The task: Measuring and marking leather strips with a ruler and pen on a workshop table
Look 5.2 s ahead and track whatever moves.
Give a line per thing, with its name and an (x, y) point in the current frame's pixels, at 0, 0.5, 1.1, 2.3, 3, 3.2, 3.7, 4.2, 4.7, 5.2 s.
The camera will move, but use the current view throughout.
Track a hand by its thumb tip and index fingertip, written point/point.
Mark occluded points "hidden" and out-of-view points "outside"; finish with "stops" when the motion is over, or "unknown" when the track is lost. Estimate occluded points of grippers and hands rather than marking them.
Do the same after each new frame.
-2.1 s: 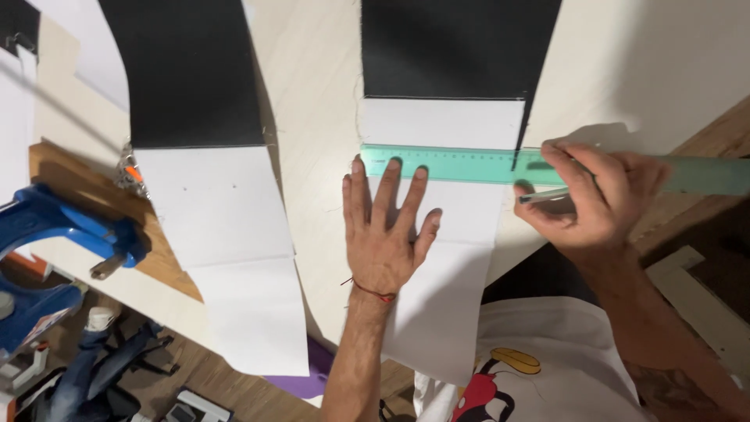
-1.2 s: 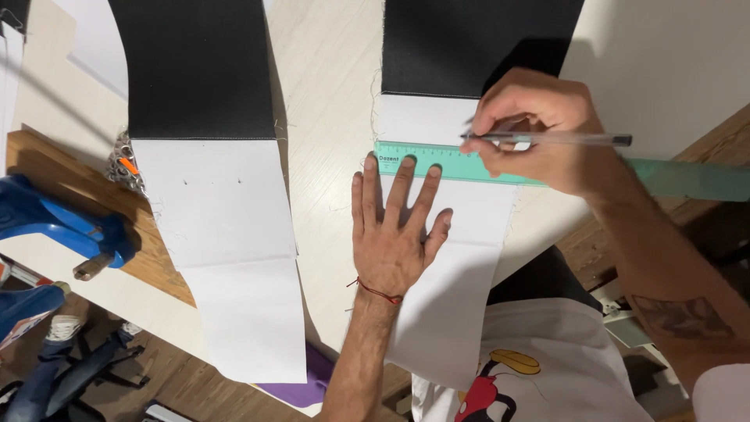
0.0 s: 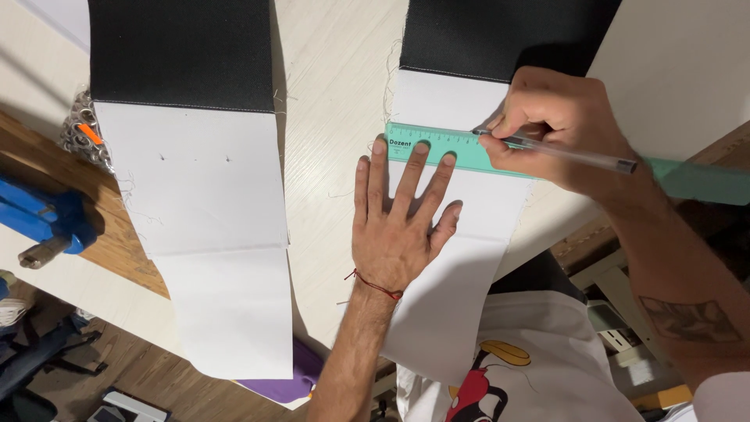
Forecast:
green plastic ruler: (580, 168) (583, 167) (575, 164) (563, 165) (568, 164) (576, 166) (603, 184) (742, 16) outside outside
clear ballpoint pen: (554, 150) (598, 149) (590, 149) (521, 137) (519, 137) (520, 136) outside outside stops
left hand: (462, 203)/(450, 158) (462, 204)/(451, 158) (463, 203)/(450, 156) (460, 202)/(450, 155) (462, 201)/(449, 154) (464, 203)/(451, 155) (461, 210)/(443, 184) (590, 185)/(549, 153) (471, 155)/(389, 157) (470, 158)/(385, 157)
right hand: (481, 139)/(506, 139) (514, 143)/(543, 147) (512, 144)/(532, 146) (455, 131)/(482, 128) (455, 132)/(485, 132) (456, 133)/(481, 130) outside outside outside outside

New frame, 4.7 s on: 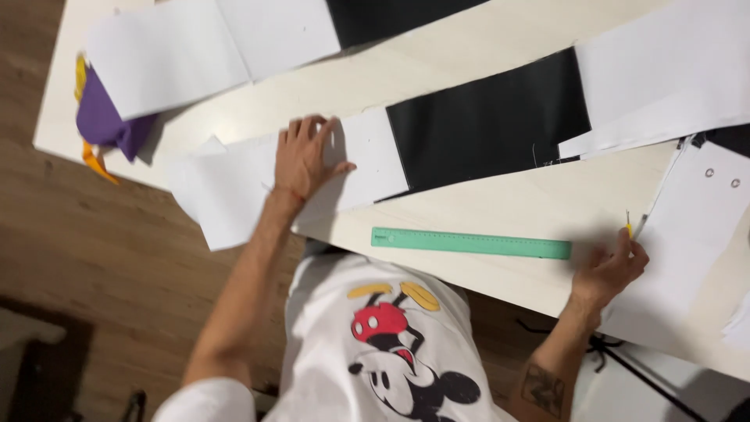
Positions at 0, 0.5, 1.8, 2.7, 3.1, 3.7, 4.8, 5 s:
yellow-handled seam ripper: (629, 227) (617, 226) (386, 170) (388, 163) stops
left hand: (352, 168)/(334, 120) (350, 171)/(330, 122) (349, 146)/(346, 137) (377, 149)/(349, 138) (380, 150)/(345, 129) (380, 149)/(351, 142) (372, 156)/(371, 128) (373, 155)/(372, 126)
right hand: (605, 256)/(627, 227) (635, 227)/(643, 220) (381, 170)/(387, 184) (388, 169)/(404, 185) (387, 170)/(405, 185) (386, 167)/(400, 183) (387, 166)/(385, 181) (387, 164)/(386, 180)

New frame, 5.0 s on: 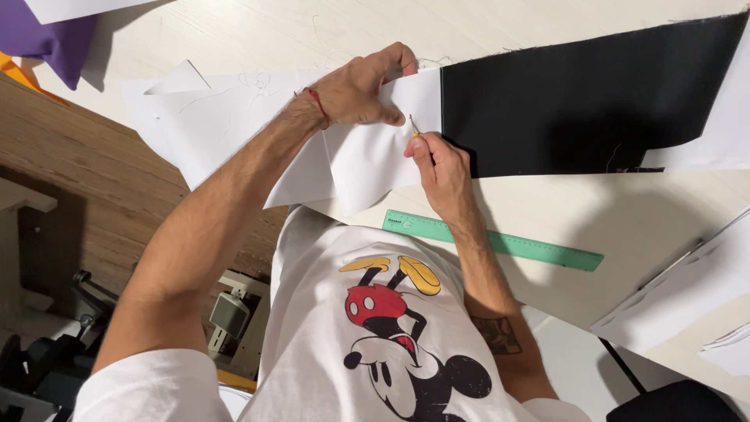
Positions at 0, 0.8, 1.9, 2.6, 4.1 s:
yellow-handled seam ripper: (416, 135) (421, 139) (391, 141) (390, 140) (428, 135)
black and white leather strip: (580, 107) (583, 108) (513, 127) (500, 123) (495, 129)
left hand: (401, 123)/(406, 83) (399, 125)/(406, 101) (385, 106)/(384, 104) (408, 113)/(394, 115) (399, 125)/(396, 119)
right hand: (418, 140)/(412, 155) (416, 141)/(413, 161) (386, 141)/(358, 153) (388, 140)/(354, 155) (443, 138)/(427, 130)

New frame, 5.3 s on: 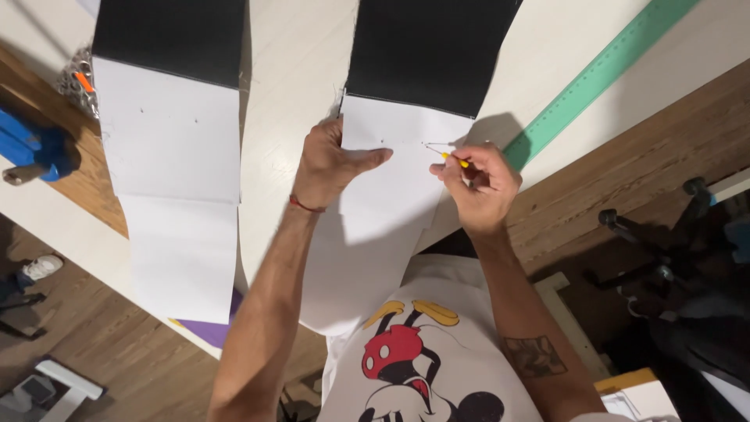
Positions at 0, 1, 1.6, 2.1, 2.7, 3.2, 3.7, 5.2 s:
yellow-handled seam ripper: (449, 157) (447, 155) (447, 155) (448, 156) (448, 151) (449, 152) (445, 151) (420, 163)
left hand: (390, 159)/(384, 133) (399, 152)/(389, 130) (398, 157)/(391, 133) (400, 158)/(394, 131) (401, 156)/(396, 126) (428, 157)/(397, 115) (430, 157)/(398, 114) (420, 156)/(403, 122)
right hand: (449, 158)/(456, 153) (446, 156)/(454, 155) (446, 156)/(455, 154) (449, 158)/(457, 157) (445, 155)/(449, 150) (454, 155)/(448, 149) (448, 150)/(445, 147) (414, 171)/(417, 180)

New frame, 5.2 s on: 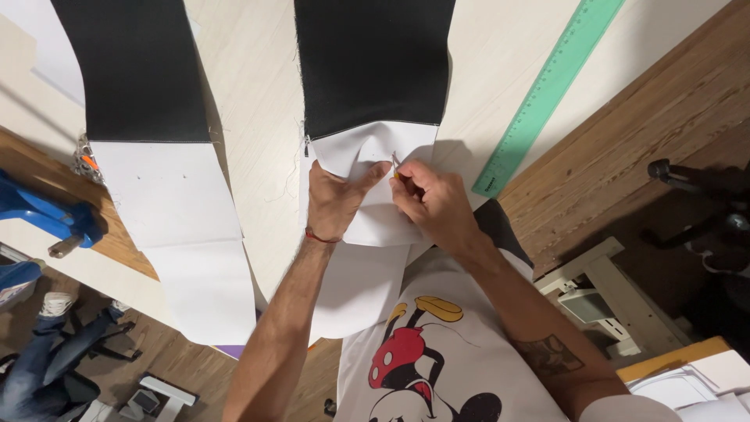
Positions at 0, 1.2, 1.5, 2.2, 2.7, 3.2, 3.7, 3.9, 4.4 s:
yellow-handled seam ripper: (397, 175) (420, 160) (419, 142) (410, 140) (409, 143) (445, 121) (449, 78) outside outside
black and white leather strip: (375, 38) (375, 35) (373, 35) (374, 39) (377, 38) (379, 19) outside outside outside
left hand: (395, 168)/(374, 137) (396, 170)/(372, 136) (390, 171)/(370, 142) (390, 169)/(372, 135) (393, 169)/(376, 138) (391, 185)/(372, 152) (355, 248)/(329, 239) (381, 254)/(324, 264) (388, 250)/(330, 257)
right hand: (392, 183)/(398, 191) (414, 164)/(416, 156) (422, 143)/(409, 144) (409, 142)/(402, 147) (410, 147)/(402, 149) (440, 121)/(432, 127) (426, 109)/(437, 101) outside outside

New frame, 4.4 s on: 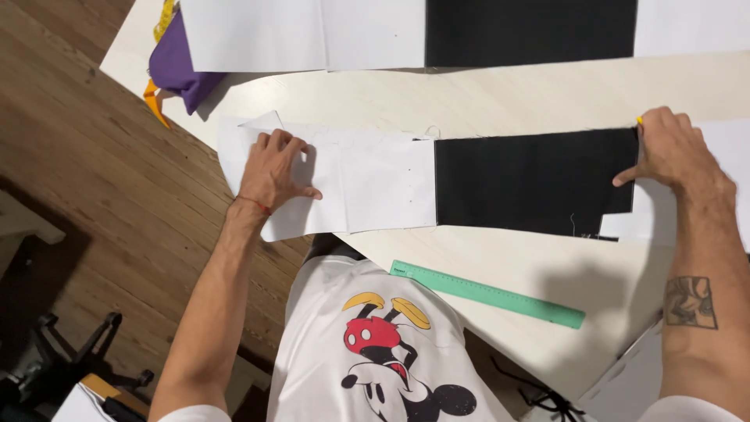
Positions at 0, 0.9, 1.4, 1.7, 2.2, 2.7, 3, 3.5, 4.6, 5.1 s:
green plastic ruler: (487, 294) (487, 294) (487, 294) (487, 294) (487, 294) (486, 307) (488, 304) (491, 199) stops
clear ballpoint pen: (653, 334) (653, 334) (653, 334) (653, 334) (653, 334) (653, 334) (653, 334) (653, 334) (653, 334) (663, 357)
yellow-handled seam ripper: (640, 121) hidden hidden hidden (588, 195) (494, 294) (487, 282) (488, 168) (620, 314) (620, 314)
black and white leather strip: (533, 182) (575, 115) (540, 33) (532, 34) (517, 36) stops
left hand: (320, 201)/(303, 148) (195, 97)/(187, 78) (218, 4)/outside outside (330, 186)/(317, 151) (331, 184)/(335, 153) (397, 277)/(408, 253) (402, 226)/(408, 204) (419, 249)/(413, 208) (419, 246)/(413, 206)

